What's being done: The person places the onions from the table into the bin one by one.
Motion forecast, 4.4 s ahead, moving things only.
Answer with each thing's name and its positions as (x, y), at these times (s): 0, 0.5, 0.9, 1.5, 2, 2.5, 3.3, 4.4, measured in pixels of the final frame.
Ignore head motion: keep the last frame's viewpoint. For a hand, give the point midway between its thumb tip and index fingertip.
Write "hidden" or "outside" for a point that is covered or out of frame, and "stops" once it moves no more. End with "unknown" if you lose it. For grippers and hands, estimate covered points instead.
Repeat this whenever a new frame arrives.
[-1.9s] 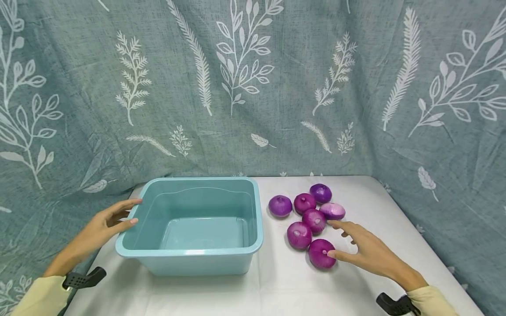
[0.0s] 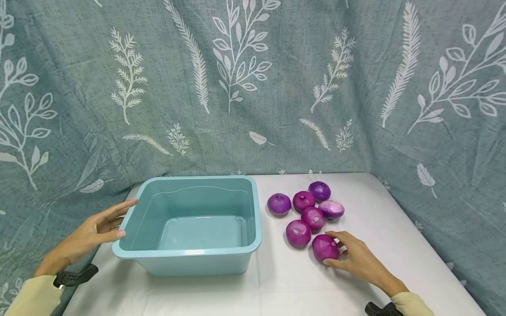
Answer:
magenta red onion: (325, 248) (326, 243) (322, 230) (307, 221) (285, 211) (264, 207) (248, 214) (170, 244)
right hand: (327, 244) (326, 238) (325, 226) (310, 218) (289, 209) (270, 204) (261, 213) (331, 205)

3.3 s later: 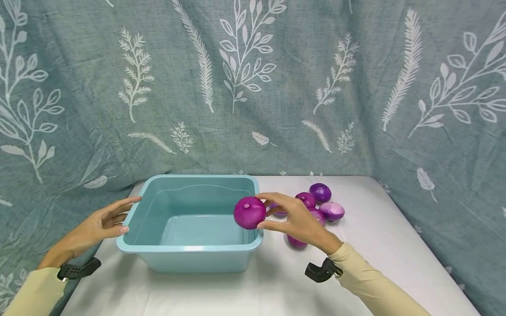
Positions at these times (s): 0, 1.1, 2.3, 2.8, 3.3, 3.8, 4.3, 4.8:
magenta red onion: (250, 212) (173, 241) stops
pale pink and purple onion: (332, 211) (331, 210) (333, 209) (336, 209) (340, 207) (337, 206) (329, 204) (317, 201)
right hand: (263, 211) (332, 206) (337, 207) (341, 206) (344, 205) (342, 203) (334, 202) (325, 200)

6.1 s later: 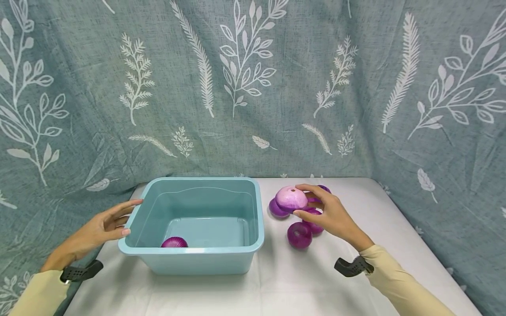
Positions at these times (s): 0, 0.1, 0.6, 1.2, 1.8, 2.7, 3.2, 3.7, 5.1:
pale pink and purple onion: (291, 199) (289, 199) (274, 203) (262, 205) (237, 234) stops
magenta red onion: (314, 226) (314, 226) (314, 226) (314, 226) (314, 226) (314, 226) (314, 222) (316, 222) (311, 212)
right hand: (300, 200) (298, 200) (283, 202) (273, 204) (287, 205) (323, 213) (320, 219) (320, 219) (318, 210)

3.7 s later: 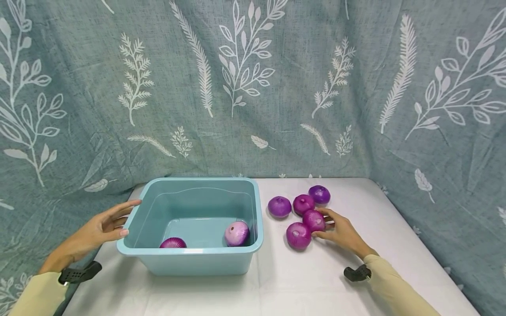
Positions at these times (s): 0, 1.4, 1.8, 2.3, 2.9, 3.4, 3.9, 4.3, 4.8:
magenta red onion: (314, 221) (309, 212) (300, 208) (288, 206) (271, 200) (260, 199) (202, 236) stops
right hand: (318, 219) (316, 210) (309, 207) (296, 204) (281, 200) (271, 200) (270, 203) (292, 215) (307, 228)

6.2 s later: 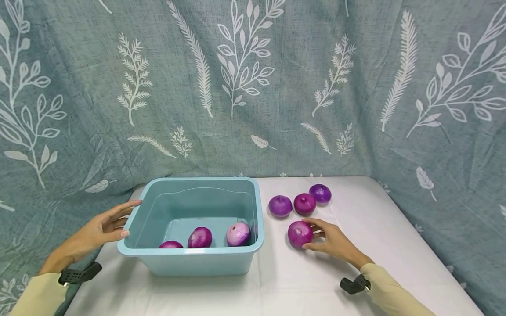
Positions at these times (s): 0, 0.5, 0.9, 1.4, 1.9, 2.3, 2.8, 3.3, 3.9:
magenta red onion: (300, 234) (302, 229) (301, 224) (297, 216) (292, 208) (284, 204) (276, 198) (265, 197) (251, 198)
right hand: (307, 230) (309, 226) (308, 221) (305, 214) (299, 207) (292, 203) (285, 197) (275, 197) (264, 196)

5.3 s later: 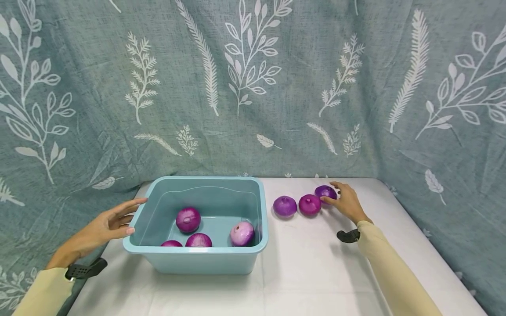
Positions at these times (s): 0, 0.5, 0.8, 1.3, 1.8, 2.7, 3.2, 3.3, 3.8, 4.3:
dark purple onion: (326, 194) (326, 194) (328, 195) (331, 192) (331, 191) (320, 190) (309, 189) (307, 188) (298, 186) (286, 186)
right hand: (328, 189) (331, 192) (332, 193) (335, 191) (336, 190) (323, 189) (314, 189) (312, 189) (302, 186) (292, 185)

